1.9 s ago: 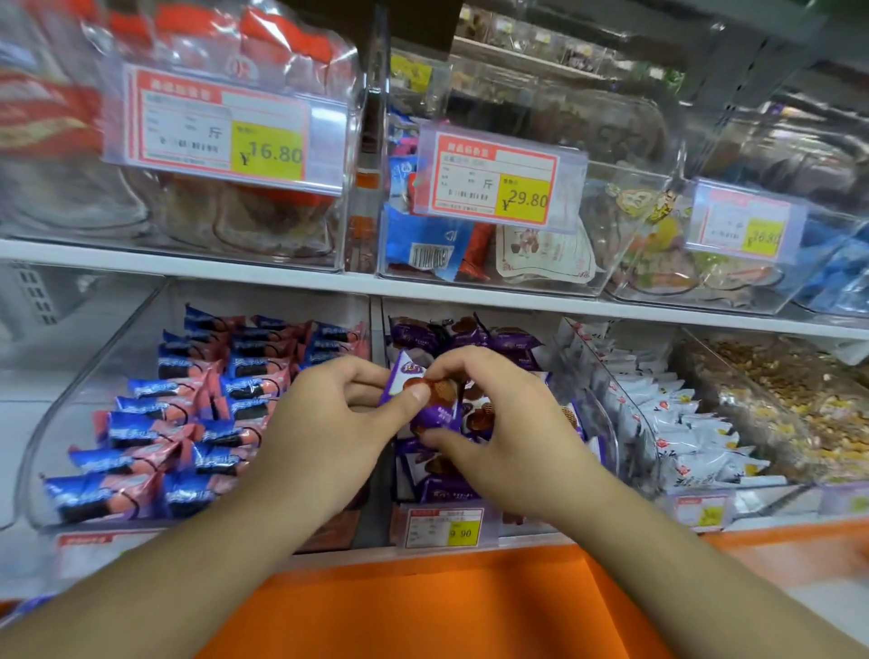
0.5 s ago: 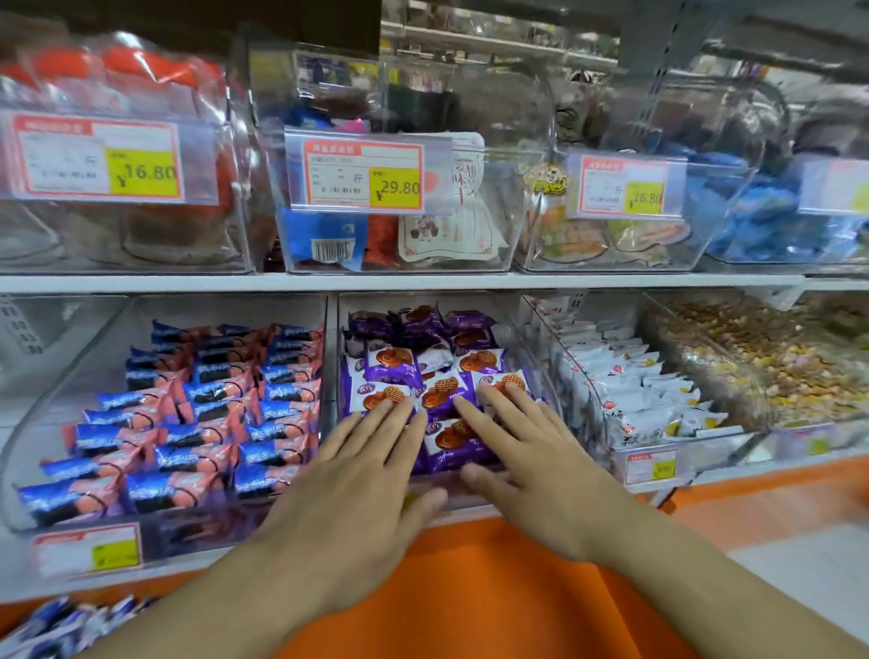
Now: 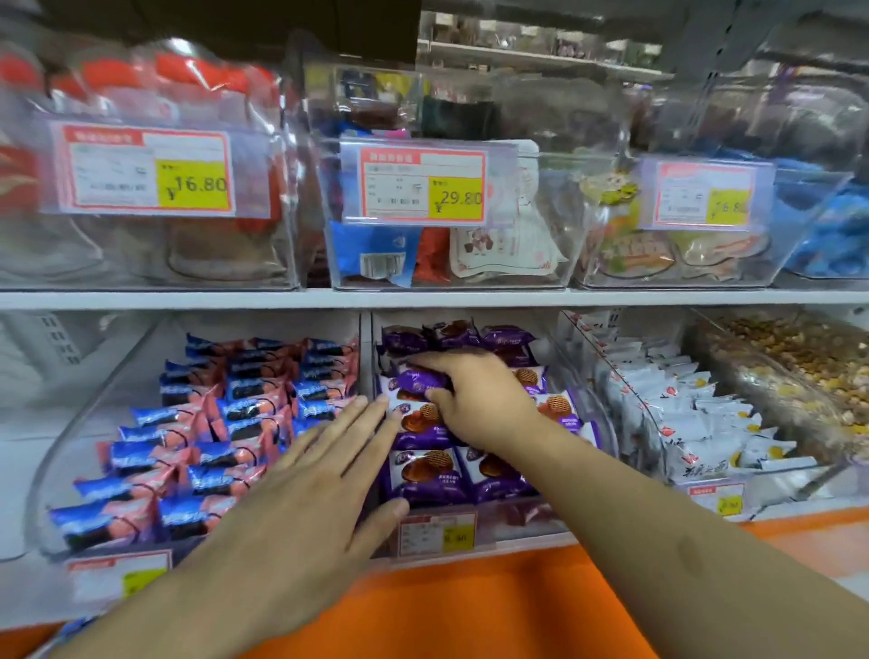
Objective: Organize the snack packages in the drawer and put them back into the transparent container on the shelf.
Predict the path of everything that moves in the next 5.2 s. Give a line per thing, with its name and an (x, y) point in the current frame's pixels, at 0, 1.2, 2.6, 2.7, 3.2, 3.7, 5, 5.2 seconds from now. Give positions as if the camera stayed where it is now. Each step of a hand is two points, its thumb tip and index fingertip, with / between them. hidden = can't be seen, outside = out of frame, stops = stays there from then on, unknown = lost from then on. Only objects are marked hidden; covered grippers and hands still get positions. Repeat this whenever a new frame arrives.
left hand: (416, 497)/(409, 400) (408, 499)/(401, 403) (395, 493)/(391, 399) (384, 505)/(381, 406) outside/(216, 575) outside outside/(72, 654) outside
right hand: (428, 392)/(409, 353) (470, 406)/(465, 381) (426, 354)/(412, 324) (425, 387)/(412, 350) (277, 598)/(278, 506) outside outside outside

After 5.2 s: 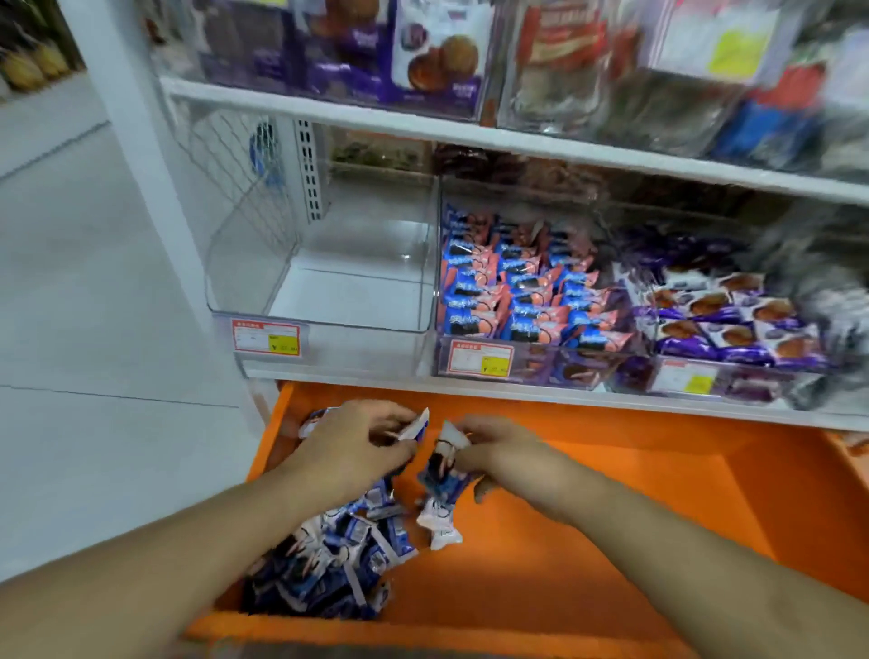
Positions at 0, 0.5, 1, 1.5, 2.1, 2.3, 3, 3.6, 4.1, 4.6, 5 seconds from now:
blue and white Oreo packet: (445, 459) (470, 371) (470, 340) (440, 328) (330, 251) (315, 235) (307, 247) stops
blue and white Oreo packet: (410, 429) (415, 344) (365, 309) (325, 312) (235, 252) (207, 259) (232, 270) (271, 249) (349, 251) (356, 253) (356, 253)
blue and white Oreo packet: (439, 522) (459, 478) (459, 478) (459, 478) (459, 478) (459, 478) (459, 478) (459, 478) (459, 478) (459, 478) (451, 491)
left hand: (417, 439)/(426, 416) (442, 367)/(456, 305) (383, 340)/(364, 261) (359, 314)/(347, 272) (245, 249)/(235, 219) (217, 247)/(202, 238) (222, 260)/(217, 252) (196, 244)/(214, 222) (254, 325)/(279, 356) (253, 332)/(268, 263) (330, 496)/(347, 441)
right hand: (456, 461)/(441, 450) (483, 376)/(466, 345) (478, 344)/(490, 302) (454, 323)/(486, 323) (319, 269)/(327, 226) (315, 240)/(324, 216) (314, 244)/(312, 234) (260, 271)/(262, 232) (355, 257)/(348, 242) (316, 250)/(314, 223) (420, 509)/(407, 476)

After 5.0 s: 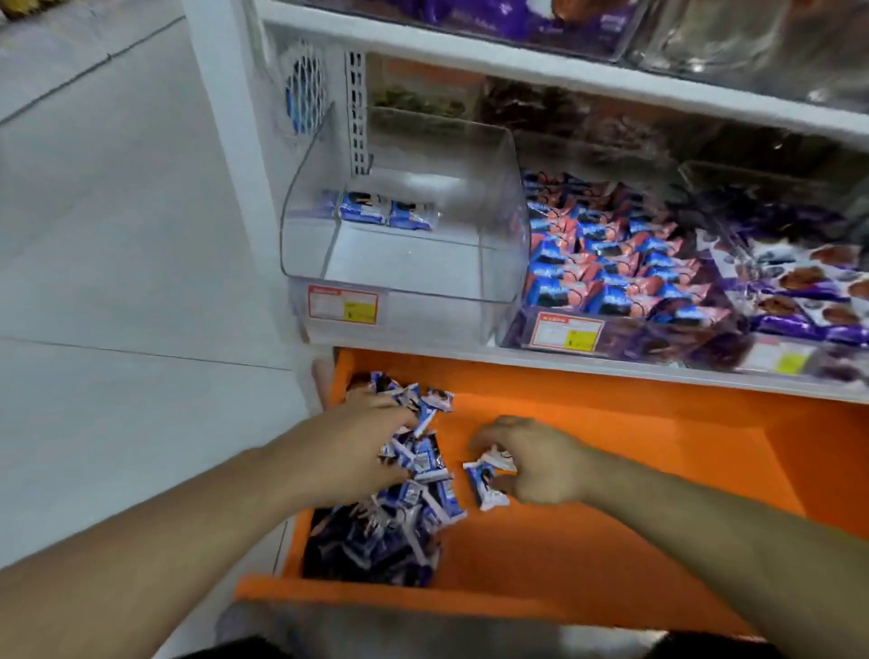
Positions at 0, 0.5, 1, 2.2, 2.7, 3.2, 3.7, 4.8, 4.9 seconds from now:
blue and white Oreo packet: (497, 459) (468, 489) (474, 473) (467, 211) (455, 213) (461, 209) (456, 207) (500, 189) (500, 189)
blue and white Oreo packet: (485, 485) hidden hidden (420, 255) (423, 253) (428, 252) (433, 251) (445, 253) (453, 258)
blue and white Oreo packet: hidden hidden (409, 448) (401, 216) (381, 287) stops
left hand: (415, 470)/(423, 414) (415, 510)/(408, 429) (421, 463)/(445, 436) (428, 194)/(428, 181) (435, 156)/(433, 178) (458, 212)/(435, 166) (459, 226)/(459, 190) (428, 276)/(433, 250) (426, 259)/(444, 242)
right hand: (490, 481)/(472, 448) (475, 497)/(462, 457) (479, 496)/(471, 457) (466, 199)/(444, 119) (457, 220)/(454, 179) (471, 220)/(473, 172) (514, 240)/(512, 187) (522, 248)/(517, 182) (522, 248)/(518, 181)

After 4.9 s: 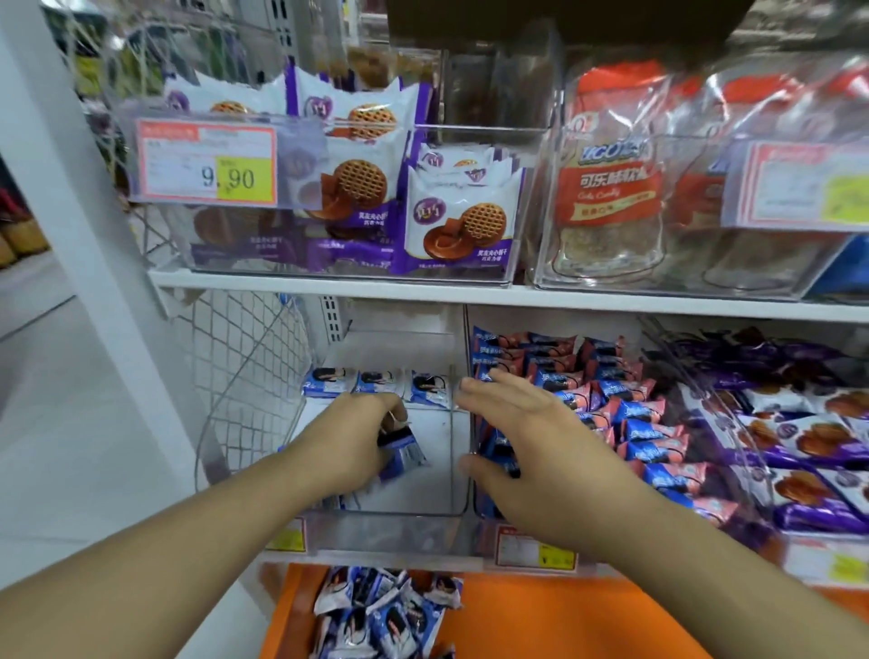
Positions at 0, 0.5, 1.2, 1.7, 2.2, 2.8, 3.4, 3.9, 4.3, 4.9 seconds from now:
blue and white Oreo packet: (399, 451) (415, 444) (429, 418) stops
blue and white Oreo packet: hidden hidden hidden (342, 433) (369, 427) (368, 425) (364, 423) (361, 429) (371, 412) hidden
blue and white Oreo packet: hidden hidden hidden hidden hidden hidden (332, 467) (332, 467) (332, 467) (395, 449)
left hand: (379, 444)/(399, 422) (412, 456)/(400, 437) (423, 431)/(423, 400) (333, 438)/(358, 401) (368, 432)/(365, 399) (367, 428)/(363, 402) (364, 404)/(346, 408) (354, 425)/(362, 409) (372, 426)/(366, 388) (399, 460)/(400, 424)

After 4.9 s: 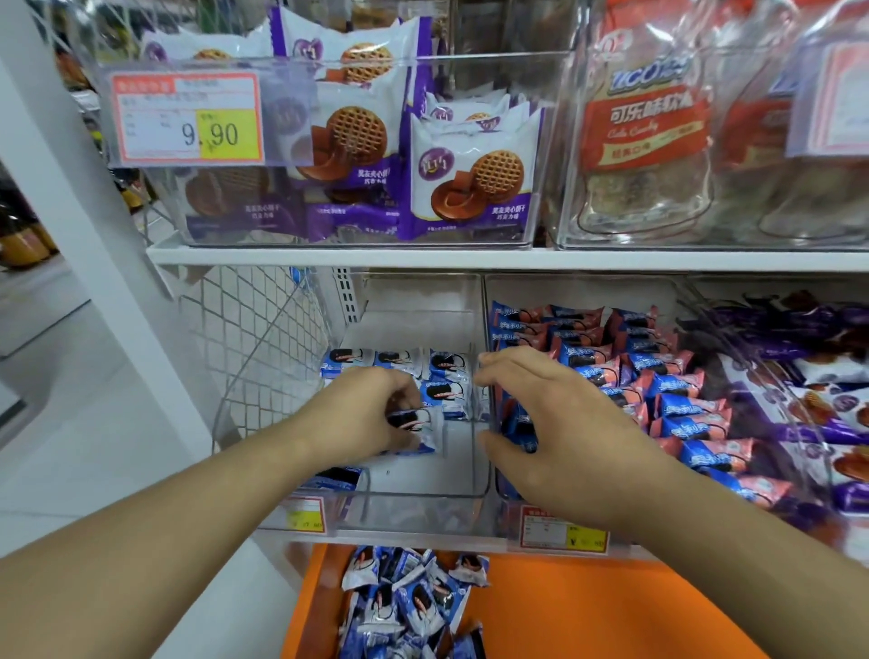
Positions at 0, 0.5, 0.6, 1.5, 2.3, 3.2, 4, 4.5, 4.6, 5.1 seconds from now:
blue and white Oreo packet: (414, 429) (445, 438) stops
blue and white Oreo packet: (334, 478) (334, 478) (334, 478) (334, 478) (387, 410) (339, 422) (322, 372) (332, 388) stops
left hand: (419, 441)/(419, 404) (438, 465)/(442, 419) (449, 468)/(450, 410) (414, 434)/(415, 412) (373, 385)/(366, 386) (332, 463)/(332, 381) (278, 501)/(286, 400) (269, 595)/(295, 451) (262, 613)/(296, 461) outside/(405, 600)
right hand: (478, 429)/(469, 368) (476, 431)/(471, 369) (476, 430)/(471, 368) (477, 430)/(469, 368) (396, 444)/(385, 351) (352, 501)/(331, 424) (314, 391)/(316, 359) (331, 396)/(325, 367) (328, 402)/(321, 372) outside/(436, 612)

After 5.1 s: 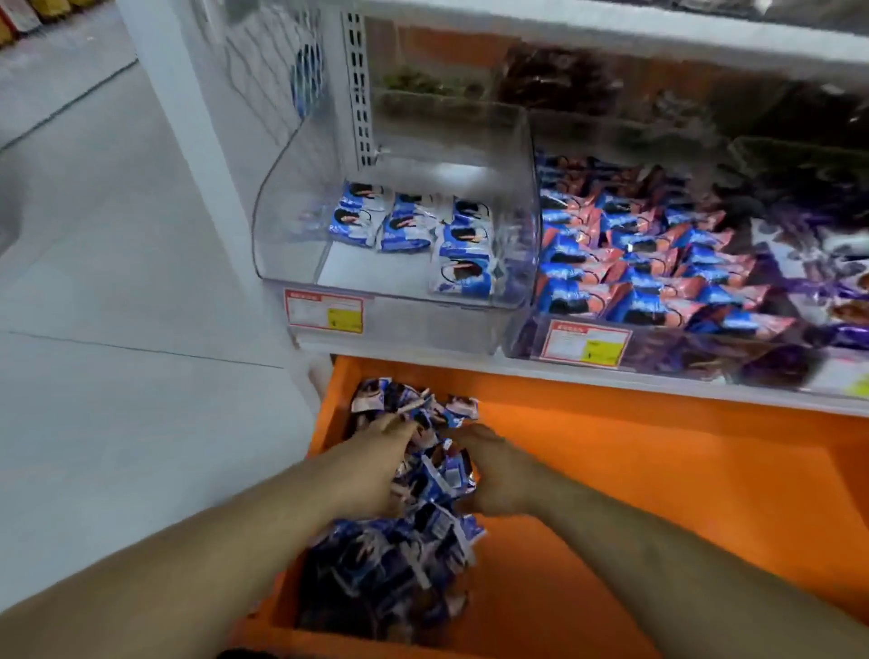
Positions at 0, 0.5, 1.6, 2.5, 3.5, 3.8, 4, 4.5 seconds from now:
blue and white Oreo packet: hidden hidden (367, 275) (373, 180) (326, 211) (314, 218) (336, 222) (393, 207)
blue and white Oreo packet: hidden hidden (480, 386) (430, 178) (394, 194) (402, 248) hidden hidden
blue and white Oreo packet: hidden hidden (491, 456) (402, 291) hidden hidden hidden hidden
left hand: (411, 517)/(418, 413) (394, 542)/(408, 496) (443, 320)/(430, 244) (372, 190)/(353, 168) (349, 186)/(339, 175) (331, 192)/(320, 172) (343, 190)/(338, 175) (402, 234)/(388, 136)
right hand: (448, 512)/(440, 429) (438, 539)/(425, 482) (477, 428)/(460, 395) (416, 209)/(401, 116) (392, 226)/(406, 171) (419, 263)/(399, 249) (420, 259)/(396, 248) (418, 225)/(408, 184)

